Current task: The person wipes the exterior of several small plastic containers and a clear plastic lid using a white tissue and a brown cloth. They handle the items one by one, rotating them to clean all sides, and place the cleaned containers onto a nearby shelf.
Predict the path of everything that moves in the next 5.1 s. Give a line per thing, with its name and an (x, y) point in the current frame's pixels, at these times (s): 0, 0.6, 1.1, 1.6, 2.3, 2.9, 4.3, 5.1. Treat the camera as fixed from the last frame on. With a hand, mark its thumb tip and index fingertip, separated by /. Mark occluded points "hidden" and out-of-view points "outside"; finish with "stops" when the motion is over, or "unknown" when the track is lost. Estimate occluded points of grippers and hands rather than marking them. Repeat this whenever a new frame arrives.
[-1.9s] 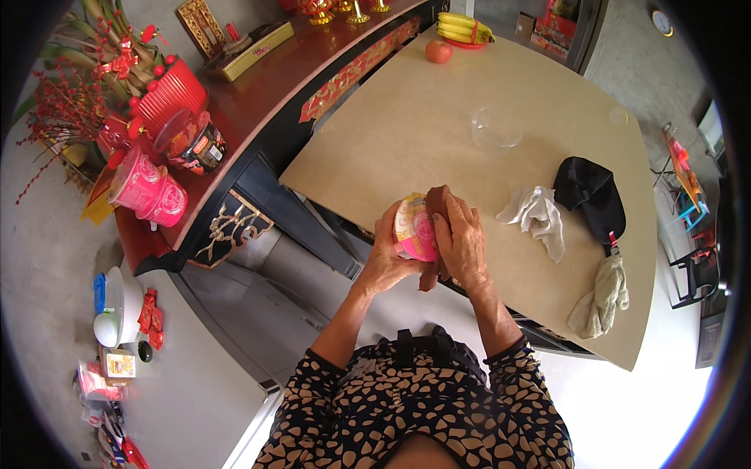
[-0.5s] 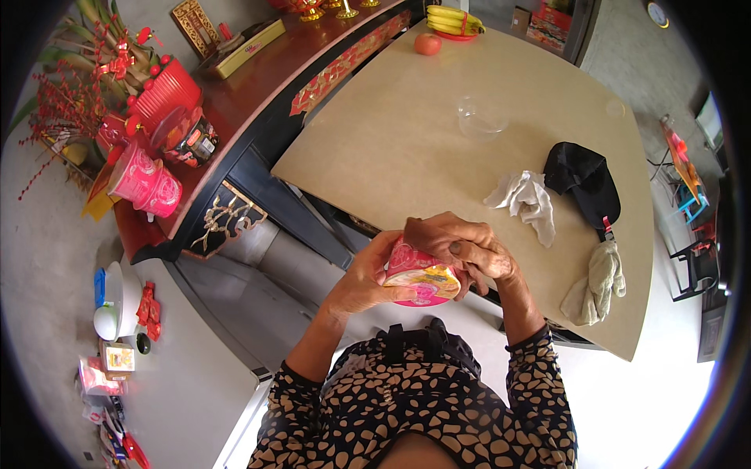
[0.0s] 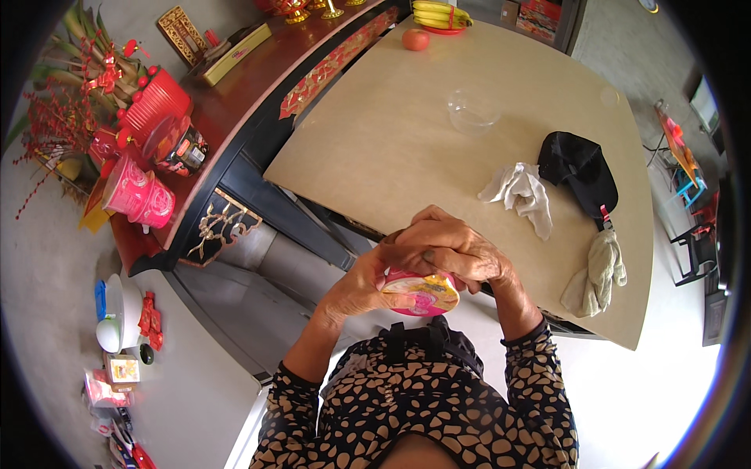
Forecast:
pink instant noodle cup: (419, 290) (373, 244) (365, 224) (350, 224) (322, 212) (239, 171) (161, 127) (161, 127)
brown cloth: (407, 253) (417, 256) (385, 285) (391, 266) (421, 213) (429, 211) stops
left hand: (415, 303)/(416, 243) (359, 250)/(368, 221) (352, 229)/(372, 220) (339, 229)/(356, 212) (312, 215)/(319, 207) (250, 197)/(223, 178) (354, 188)/(337, 166) (413, 184)/(392, 167)
right hand: (432, 251)/(406, 245) (424, 218)/(405, 216) (396, 251)/(386, 240) (401, 239)/(399, 230) (428, 198)/(438, 160) (262, 210)/(263, 146) (386, 162)/(394, 136) (463, 157)/(460, 150)

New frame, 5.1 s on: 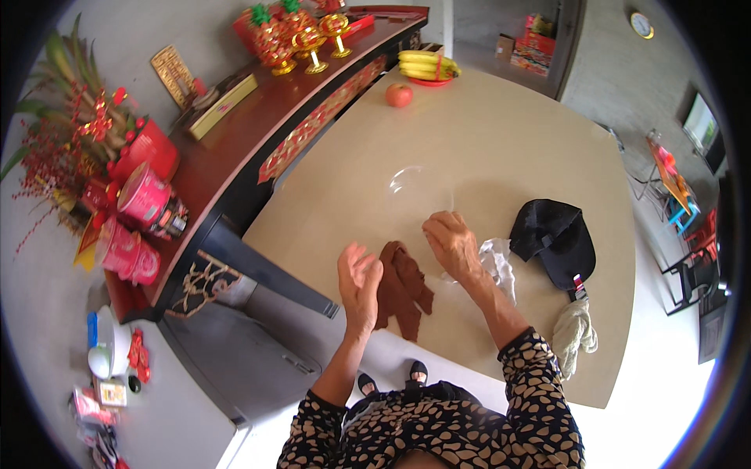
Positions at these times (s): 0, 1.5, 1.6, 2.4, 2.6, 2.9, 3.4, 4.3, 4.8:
brown cloth: (402, 288) (308, 351) (306, 352) (295, 333) (306, 334) (306, 362) (313, 349) (313, 328) (346, 334)
clear plastic bowl: (420, 191) (313, 339) (311, 338) (297, 342) (303, 341) (299, 346) (307, 339) (315, 355) (316, 364)
left hand: (376, 265)/(358, 245) (283, 342)/(310, 287) (280, 342)/(308, 288) (272, 349)/(295, 288) (283, 352)/(303, 292) (277, 355)/(302, 295) (290, 346)/(302, 294) (343, 371)/(319, 306) (336, 386)/(309, 308)
right hand: (430, 234)/(427, 227) (311, 366)/(299, 341) (310, 369)/(297, 343) (308, 356)/(295, 332) (312, 349)/(303, 327) (308, 376)/(292, 355) (324, 365)/(318, 355) (323, 361)/(318, 347) (344, 333)/(332, 324)

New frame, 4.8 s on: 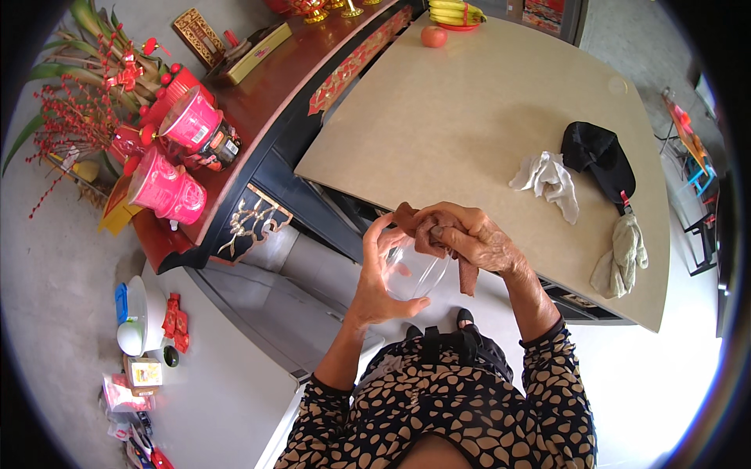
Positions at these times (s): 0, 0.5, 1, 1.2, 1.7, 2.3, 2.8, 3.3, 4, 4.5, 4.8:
brown cloth: (437, 234) (443, 225) (429, 215) (442, 222) (412, 231) (417, 256) (443, 248) (425, 242) (432, 206) (427, 232) (432, 253)
clear plastic bowl: (413, 265) (413, 262) (411, 248) (393, 237) (385, 245) (384, 239) (399, 250) (383, 223) (405, 234) (398, 225) (384, 218)
left hand: (426, 301)/(390, 215) (384, 274)/(398, 220) (384, 227)/(385, 207) (374, 230)/(375, 212) (410, 251)/(410, 227) (392, 230)/(408, 224) (415, 243)/(431, 235) (401, 228)/(419, 227) (360, 237)/(370, 195) (373, 228)/(365, 202) (367, 231)/(341, 208)
right hand: (437, 231)/(420, 226) (449, 218)/(428, 212) (429, 212)/(426, 191) (448, 214)/(431, 200) (414, 248)/(411, 207) (430, 228)/(415, 212) (443, 242)/(435, 204) (401, 282)/(418, 242) (437, 210)/(424, 183) (452, 211)/(425, 200) (440, 241)/(435, 220)

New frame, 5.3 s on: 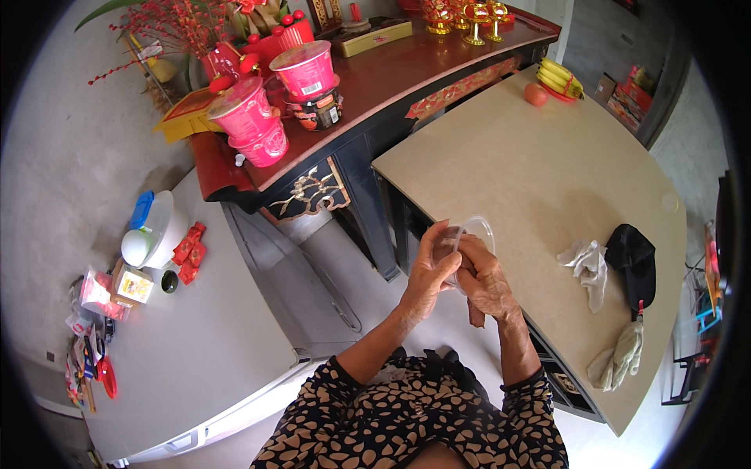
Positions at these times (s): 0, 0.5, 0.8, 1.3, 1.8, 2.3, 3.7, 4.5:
pink instant noodle cup: (305, 70) (305, 70) (305, 70) (305, 70) (305, 70) (305, 70) (384, 215) (431, 225)
brown cloth: (458, 260) (474, 267) (487, 291) (507, 235) (507, 237) (510, 218) (510, 218) (525, 225)
clear plastic bowl: (465, 245) (462, 256) (472, 255) (451, 258) (422, 236) (361, 222) (404, 249) (434, 229)
left hand: (456, 254)/(442, 222) (462, 266)/(453, 227) (479, 276)/(468, 231) (444, 264)/(426, 231) (413, 242)/(391, 218) (312, 226)/(335, 208) (348, 223)/(368, 202) (401, 223)/(429, 209)
right hand: (457, 270)/(449, 244) (470, 267)/(464, 245) (471, 277)/(461, 267) (515, 220)/(494, 212) (503, 243)/(497, 221) (405, 157)/(418, 98) (390, 265)/(393, 194) (497, 241)/(509, 218)

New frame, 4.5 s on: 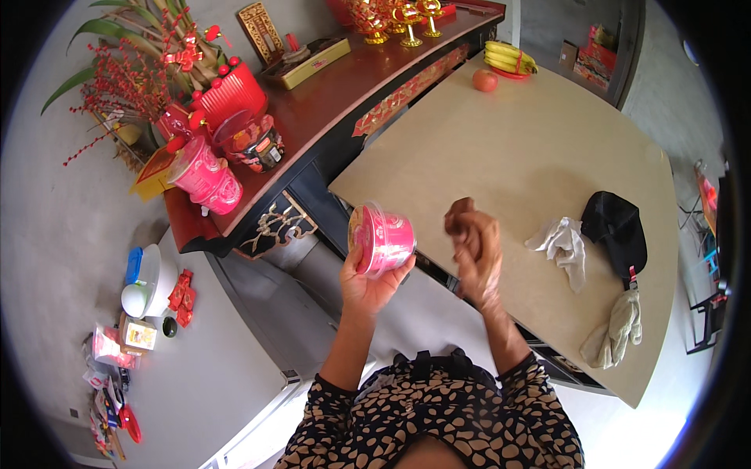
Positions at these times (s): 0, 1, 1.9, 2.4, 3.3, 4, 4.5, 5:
pink instant noodle cup: (381, 240) (399, 270) (397, 272) (403, 240) (376, 237) (372, 257) (359, 267) (384, 296)
brown cloth: (462, 227) (451, 273) (434, 245) (443, 234) (419, 231) (421, 268) (410, 307) (417, 281)
clear plastic bowl: (390, 243) (412, 274) (419, 279) (411, 268) (396, 248) (383, 261) (374, 264) (407, 303)
left hand: (354, 243)/(383, 224) (386, 284)/(401, 245) (390, 285)/(391, 243) (390, 250)/(399, 236) (358, 234)/(387, 225) (338, 251)/(372, 237) (329, 262)/(363, 248) (357, 287)/(388, 271)
right hand: (454, 243)/(462, 218) (443, 275)/(437, 253) (442, 224)/(420, 226) (422, 244)/(447, 211) (401, 260)/(424, 221) (429, 255)/(419, 246) (411, 294)/(410, 274) (415, 270)/(409, 250)

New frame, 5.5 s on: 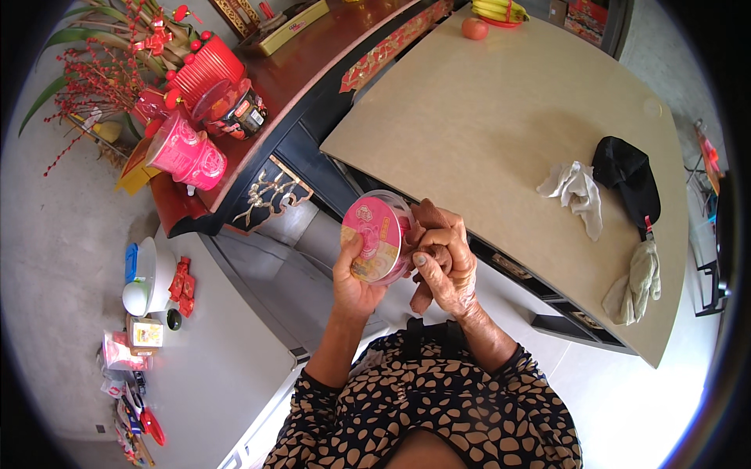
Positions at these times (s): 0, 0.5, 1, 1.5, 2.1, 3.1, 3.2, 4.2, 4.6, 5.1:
pink instant noodle cup: (377, 238) (409, 285) (388, 245) (360, 233) (308, 243) (288, 212) (285, 209) (255, 128) (240, 112) (245, 125)
brown cloth: (429, 244) (375, 227) (395, 197) (393, 285) (347, 278) (449, 169) (449, 169) (449, 169) hidden hidden
clear plastic bowl: (400, 234) (445, 277) (420, 234) (389, 227) (336, 234) (315, 202) (312, 199) (276, 140) (246, 122) (254, 131)
black instant noodle cup: (238, 110) (238, 110) (238, 110) (238, 110) (238, 110) (238, 110) (238, 110) (271, 43) (233, 65) (218, 84)
left hand: (352, 233)/(382, 215) (395, 276)/(384, 214) (367, 245)/(364, 213) (340, 235)/(342, 216) (294, 250)/(296, 235) (272, 216)/(270, 203) (270, 214)/(268, 201) (281, 134)/(240, 131) (278, 94)/(222, 118) (275, 113)/(218, 132)
right hand: (414, 255)/(420, 245) (407, 221)/(403, 224) (416, 190)/(392, 198) (407, 219)/(384, 215) (358, 232)/(340, 236) (308, 159)/(311, 95) (298, 153)/(302, 87) (282, 68)/(295, 18) (246, 85)/(247, 36) (232, 101)/(228, 54)

